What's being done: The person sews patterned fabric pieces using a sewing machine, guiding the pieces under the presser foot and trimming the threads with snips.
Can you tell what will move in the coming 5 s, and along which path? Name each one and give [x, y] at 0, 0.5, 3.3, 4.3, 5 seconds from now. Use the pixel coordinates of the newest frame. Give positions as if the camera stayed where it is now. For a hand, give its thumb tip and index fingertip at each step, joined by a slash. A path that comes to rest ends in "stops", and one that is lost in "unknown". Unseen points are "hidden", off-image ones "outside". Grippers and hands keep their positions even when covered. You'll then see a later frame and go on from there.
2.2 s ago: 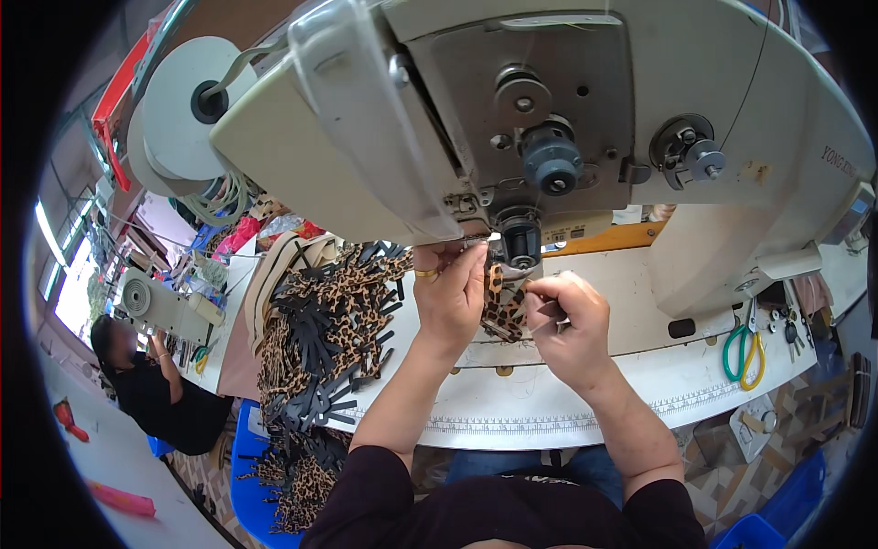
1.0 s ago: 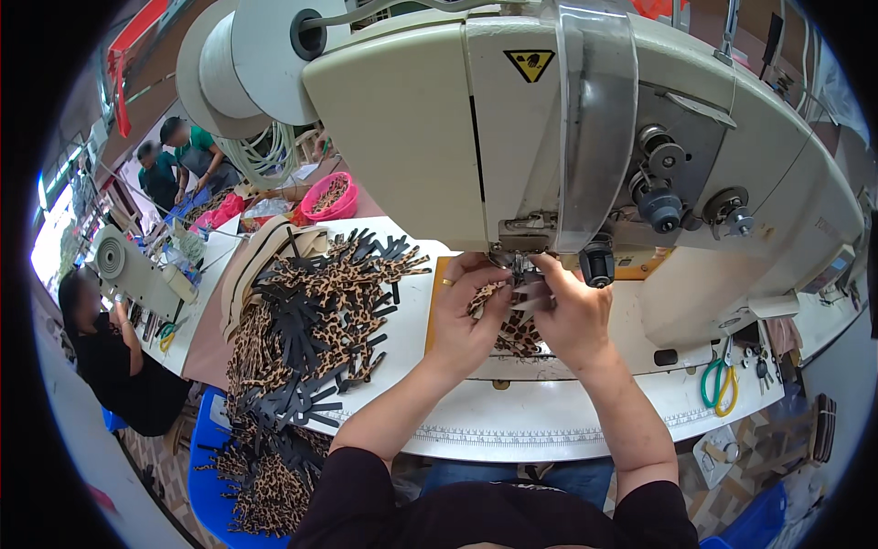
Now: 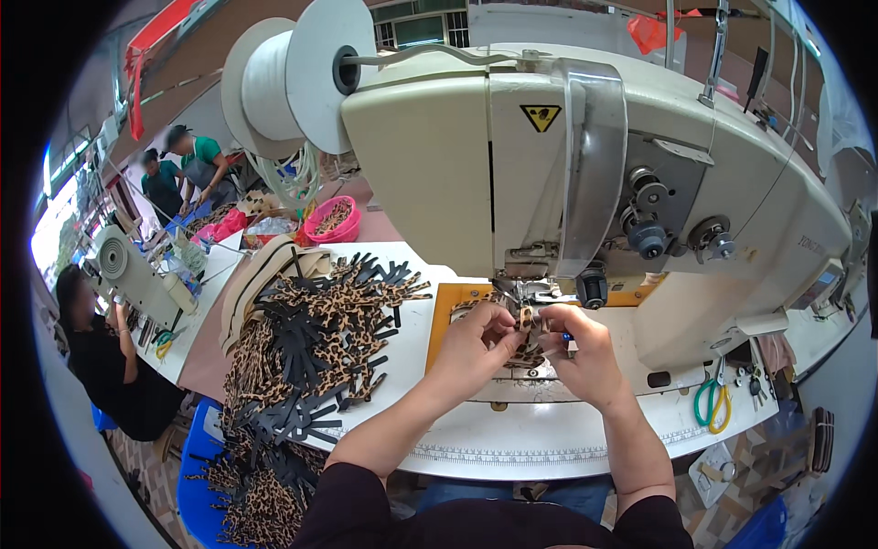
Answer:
blue and green thread snips: [556, 340] [574, 313] hidden hidden hidden
left hand: [521, 335]/[507, 325] [519, 305]/[501, 301] unknown
right hand: [545, 340]/[548, 321] [555, 307]/[555, 300] unknown

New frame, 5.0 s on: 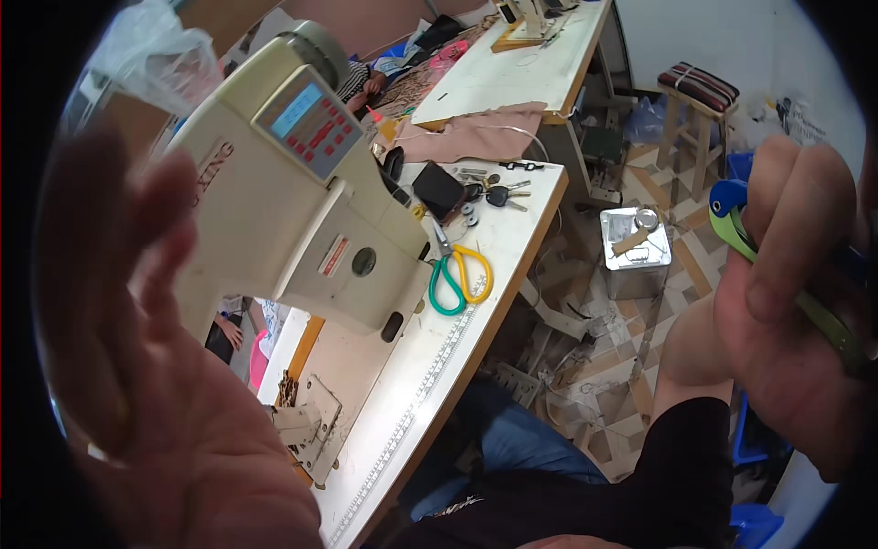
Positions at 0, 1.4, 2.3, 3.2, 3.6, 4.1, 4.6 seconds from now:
leopard-print fabric piece with black backing: [244, 414] [244, 414] [244, 411] [238, 395] [240, 404] [246, 407] [240, 401]
blue and green thread snips: [789, 281] [231, 459] [174, 430] [180, 423] [173, 428] [175, 436] [179, 429]
right hand: [756, 180]/[725, 139] [233, 460]/[225, 451] [173, 424]/[168, 423] [180, 414]/[171, 414] [170, 417]/[169, 418] [173, 427]/[170, 424] [181, 428]/[176, 425]

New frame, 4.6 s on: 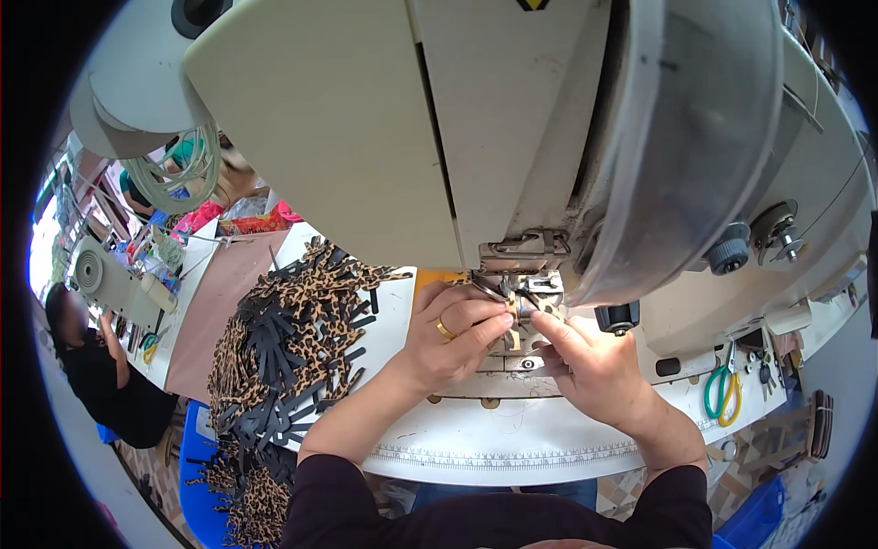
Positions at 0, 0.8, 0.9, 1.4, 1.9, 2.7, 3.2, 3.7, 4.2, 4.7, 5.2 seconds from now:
leopard-print fabric piece with black backing: [519, 305] [474, 305] [461, 303] [432, 348] [455, 383] [506, 343] [494, 319] [515, 317] [518, 314] [479, 307] [468, 313]
blue and green thread snips: [546, 357] [575, 366] [577, 370] [527, 438] [537, 381] [557, 352] [559, 343] [528, 386] [537, 372] [593, 354] hidden
left hand: [490, 335]/[509, 321] [479, 303]/[483, 286] [470, 260]/[477, 247] [445, 353]/[452, 323] [461, 347]/[442, 326] [505, 318]/[486, 274] [452, 297]/[425, 265] [505, 339]/[514, 326] [495, 347]/[506, 331] [490, 314]/[491, 290] [470, 285]/[477, 274]
right hand: [544, 353]/[550, 343] [568, 350]/[556, 317] [568, 356]/[559, 323] [517, 419]/[503, 397] [501, 384]/[498, 358] [564, 335]/[554, 323] [581, 326]/[557, 299] [539, 353]/[535, 337] [541, 354]/[540, 338] [582, 335]/[590, 323] [615, 356]/[630, 343]

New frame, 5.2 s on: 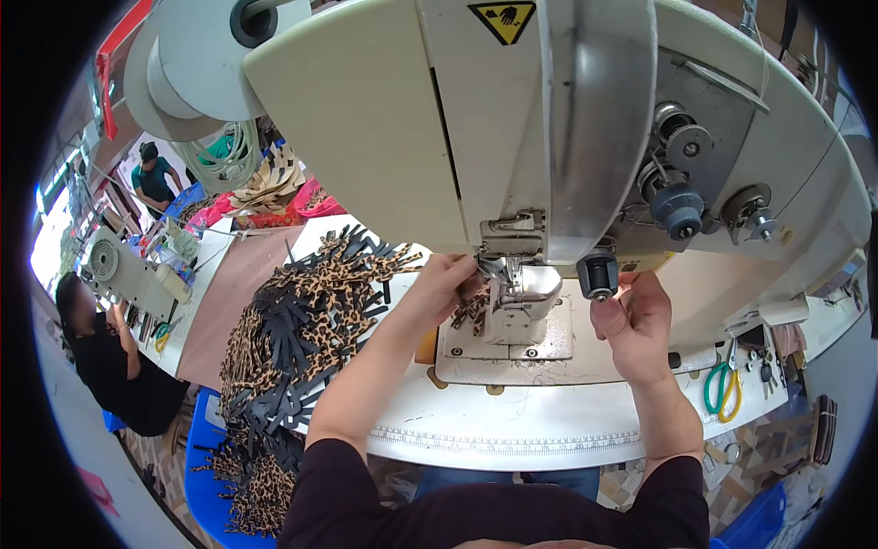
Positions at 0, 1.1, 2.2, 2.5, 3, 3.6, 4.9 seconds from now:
leopard-print fabric piece with black backing: [476, 284] [522, 301] [507, 271] [511, 272] [526, 296] [527, 291] [507, 275]
blue and green thread snips: hidden [554, 350] [558, 308] [556, 308] [568, 321] [569, 306] [556, 306]
left hand: [478, 259]/[484, 251] [501, 289]/[495, 277] [482, 264]/[484, 253] [499, 299]/[503, 287] [504, 303]/[517, 287] [503, 298]/[513, 280] [482, 289]/[491, 277]
right hand: [591, 302]/[603, 293] [562, 325]/[538, 305] [565, 297]/[539, 269] [566, 296]/[538, 268] [555, 310]/[545, 293] [558, 293]/[553, 278] [554, 299]/[538, 282]

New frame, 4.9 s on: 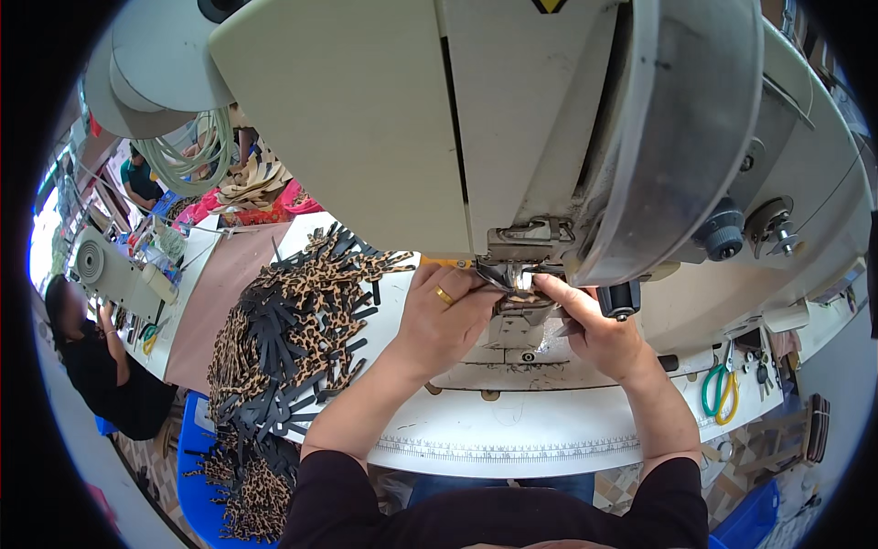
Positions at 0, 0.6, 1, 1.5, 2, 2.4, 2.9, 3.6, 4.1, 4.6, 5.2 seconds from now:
leopard-print fabric piece with black backing: [513, 291] [528, 315] [520, 313] [522, 310] [518, 293] [500, 407] [465, 373] [407, 282] [379, 261] stops
leopard-print fabric piece with black backing: hidden hidden hidden hidden hidden hidden hidden [294, 339] [324, 311] [300, 275] [364, 455]
blue and green thread snips: [568, 327] [567, 350] [572, 338] [562, 351] [570, 345] [580, 462] [412, 466] [417, 449] [428, 463] [435, 460] [416, 451]
left hand: [484, 306]/[496, 295] [506, 326]/[523, 309] [504, 324]/[517, 305] [492, 328]/[514, 313] [478, 303]/[490, 289] [442, 425]/[451, 421] [389, 456]/[395, 452] [328, 382]/[331, 368] [323, 321]/[323, 304] [285, 301]/[278, 275] [388, 437]/[394, 411]
right hand: [565, 317]/[550, 300] [564, 332]/[553, 314] [567, 317]/[543, 294] [552, 343]/[552, 323] [558, 336]/[555, 316] [539, 454]/[551, 418] [415, 474]/[415, 454] [417, 462]/[418, 443] [411, 472]/[419, 446] [411, 462]/[417, 448] [393, 452]/[405, 455]

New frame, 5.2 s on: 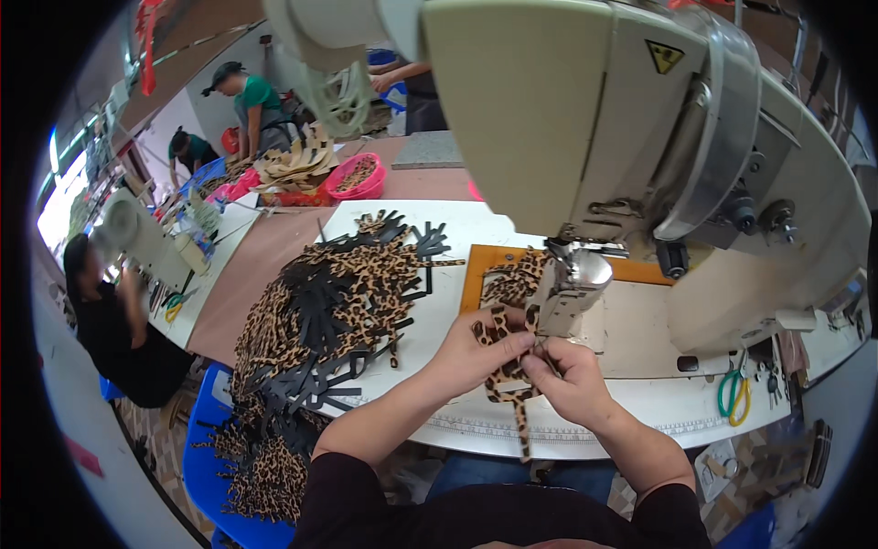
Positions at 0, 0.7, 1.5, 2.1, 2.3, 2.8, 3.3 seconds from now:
leopard-print fabric piece with black backing: [509, 360] [605, 270] [609, 255] [589, 243] [580, 239] [587, 244] [593, 243]
blue and green thread snips: [546, 360] [640, 290] [640, 282] [642, 279] [646, 282] stops
left hand: [531, 342]/[529, 325] [618, 246]/[603, 233] [620, 258]/[606, 239] [591, 237]/[590, 222] [589, 221]/[591, 207] [593, 233]/[598, 223] [596, 240]/[587, 223]
right hand: [526, 362]/[532, 367] [622, 291]/[624, 276] [620, 283]/[624, 249] [620, 285]/[622, 248] stops

